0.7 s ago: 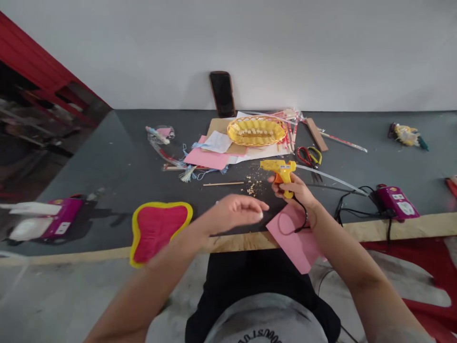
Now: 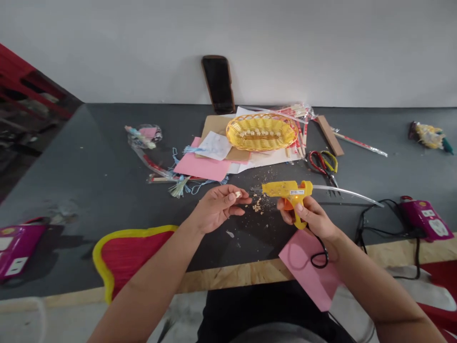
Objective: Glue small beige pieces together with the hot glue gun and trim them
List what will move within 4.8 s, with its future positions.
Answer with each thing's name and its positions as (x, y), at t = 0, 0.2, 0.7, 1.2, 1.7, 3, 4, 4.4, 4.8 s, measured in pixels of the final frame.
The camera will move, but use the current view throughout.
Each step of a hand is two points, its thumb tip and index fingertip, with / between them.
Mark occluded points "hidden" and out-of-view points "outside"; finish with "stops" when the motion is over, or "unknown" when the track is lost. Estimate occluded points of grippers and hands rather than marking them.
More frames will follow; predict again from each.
yellow hot glue gun: (291, 194) (288, 196) (284, 200) (283, 200) (284, 199) (284, 202) (286, 194) (281, 200) (281, 203)
small beige workpiece: (238, 194) (238, 194) (240, 197) (242, 197) (242, 199) (242, 200) (262, 222) (267, 224) (266, 225)
left hand: (239, 196)/(242, 195) (240, 196)/(243, 195) (242, 199)/(240, 199) (243, 199)/(246, 199) (242, 200)/(244, 199) (243, 204)/(243, 202) (266, 227)/(264, 225) (272, 232)/(268, 229) (272, 228)/(266, 227)
right hand: (297, 205)/(282, 207) (295, 207)/(280, 212) (291, 211)/(278, 216) (290, 212)/(277, 216) (290, 213)/(278, 217) (290, 215)/(276, 217) (272, 222)/(275, 207) (267, 224)/(269, 215) (268, 226)/(269, 222)

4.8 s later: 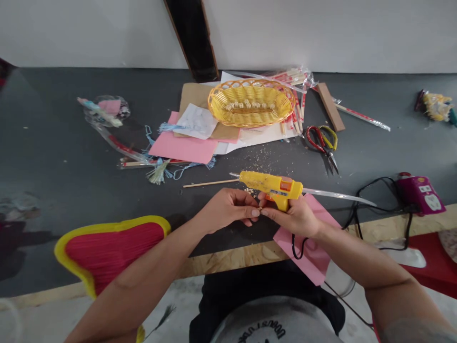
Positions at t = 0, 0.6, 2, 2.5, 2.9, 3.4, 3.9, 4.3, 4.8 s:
yellow hot glue gun: (275, 186) (275, 188) (273, 190) (273, 190) (273, 191) (272, 191) (271, 191) (270, 188) (318, 189)
small beige workpiece: (259, 210) (260, 209) (229, 178) (229, 178) (229, 177) (229, 177) (228, 176) (225, 174) (223, 171)
left hand: (265, 213)/(259, 212) (265, 214)/(258, 212) (228, 180)/(229, 183) (228, 180)/(229, 184) (228, 179)/(228, 184) (229, 179)/(226, 184) (229, 179)/(225, 184) (226, 175)/(222, 180) (224, 173)/(220, 177)
right hand: (261, 211)/(262, 206) (263, 210)/(260, 206) (278, 207)/(267, 208) (276, 208)/(270, 212) (276, 208)/(270, 212) (275, 207)/(270, 212) (274, 207)/(270, 212) (286, 194)/(271, 194) (330, 185)/(315, 193)

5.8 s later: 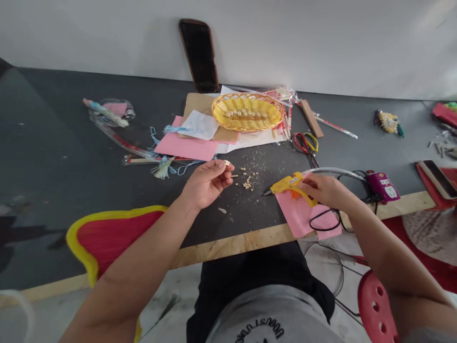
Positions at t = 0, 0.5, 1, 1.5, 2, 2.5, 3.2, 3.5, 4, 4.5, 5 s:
yellow hot glue gun: (294, 185) (285, 184) stops
small beige workpiece: (227, 163) (226, 165) (230, 167) (231, 169) (228, 165) (230, 168) (231, 170) (234, 172) (236, 178) (236, 182) (237, 185)
left hand: (229, 165)/(224, 168) (228, 166)/(225, 170) (230, 167)/(227, 170) (231, 169)/(229, 173) (229, 166)/(226, 171) (229, 168)/(229, 172) (231, 171)/(229, 175) (232, 171)/(231, 175) (235, 178)/(234, 179) (235, 182)/(234, 184) (236, 186)/(235, 189)
right hand: (299, 184)/(304, 188) (248, 182)/(248, 183) (244, 187)/(246, 187) (242, 166)/(240, 173) (243, 166)/(240, 170) (242, 166)/(237, 170) (240, 170)/(237, 176) (239, 173)/(240, 173) (237, 179)/(239, 181) (237, 187)/(236, 178) (238, 193)/(234, 180)

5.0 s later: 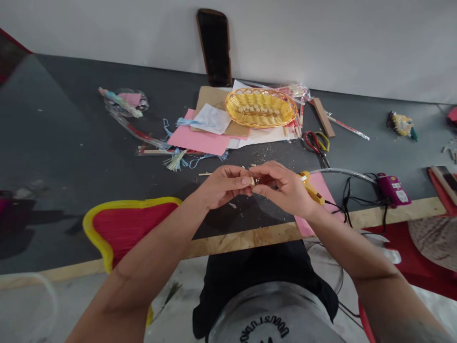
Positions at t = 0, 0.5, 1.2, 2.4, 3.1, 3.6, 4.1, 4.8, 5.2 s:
small beige workpiece: (252, 180) (254, 178) (254, 175) (250, 171) (250, 171) (250, 171) (248, 170) (250, 173) (250, 176)
left hand: (253, 181)/(249, 184) (254, 180)/(253, 179) (253, 175)/(254, 176) (250, 171)/(253, 172) (250, 172)/(252, 170) (250, 172)/(252, 171) (249, 171)/(250, 170) (252, 174)/(252, 175) (250, 176)/(248, 178)
right hand: (253, 188)/(249, 175) (256, 183)/(250, 177) (261, 176)/(252, 173) (270, 164)/(267, 169) (280, 158)/(280, 172) (261, 172)/(258, 177) (256, 176)/(255, 174) (261, 172)/(257, 176) (254, 179)/(249, 169)

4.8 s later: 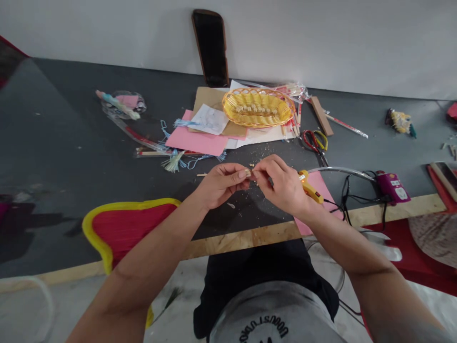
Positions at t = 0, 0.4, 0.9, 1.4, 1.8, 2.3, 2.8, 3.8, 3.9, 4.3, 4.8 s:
yellow hot glue gun: (305, 180) (305, 180) (305, 180) (305, 180) (305, 180) (305, 180) (299, 181) (323, 159) (329, 160) (300, 180) (292, 181)
small beige workpiece: (248, 173) (247, 176) (250, 178) (250, 176) (235, 161) (234, 160) (241, 170) (245, 171) stops
left hand: (249, 174)/(249, 175) (248, 176)/(245, 178) (251, 180)/(248, 181) (250, 178)/(249, 179) (239, 162)/(237, 164) (236, 160)/(234, 163) (242, 172)/(241, 172) (246, 174)/(245, 174) stops
right hand: (258, 171)/(255, 175) (252, 179)/(246, 169) (251, 181)/(246, 177) (252, 179)/(246, 177) (282, 168)/(268, 175) (286, 160)/(282, 159) (307, 188)/(307, 186) (311, 170)/(310, 170) (308, 174)/(303, 171) (288, 194)/(283, 196) (284, 195)/(282, 199)

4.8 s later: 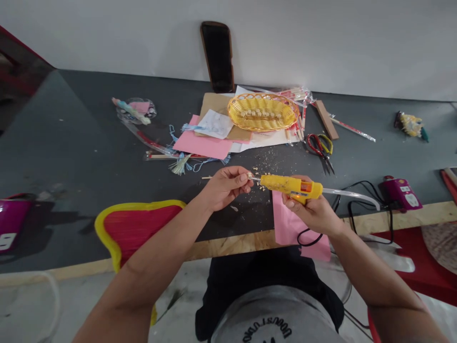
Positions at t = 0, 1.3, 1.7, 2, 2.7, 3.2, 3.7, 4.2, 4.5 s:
yellow hot glue gun: (293, 187) (293, 188) (308, 185) (305, 185) (309, 185) stops
left hand: (250, 177)/(249, 177) (249, 177)/(247, 177) (248, 175)/(246, 177) (247, 173)/(244, 176) (246, 170)/(241, 176) (247, 174)/(244, 176) (247, 176)/(244, 179) (248, 178)/(246, 183) (251, 182)/(249, 187)
right hand: (286, 200)/(285, 204) (285, 201)/(284, 204) (311, 190)/(307, 199) (307, 186)/(308, 186) (259, 172)/(257, 175) (252, 173)/(252, 177) (252, 175)/(251, 180) (253, 183)/(252, 173) (255, 187)/(247, 181)

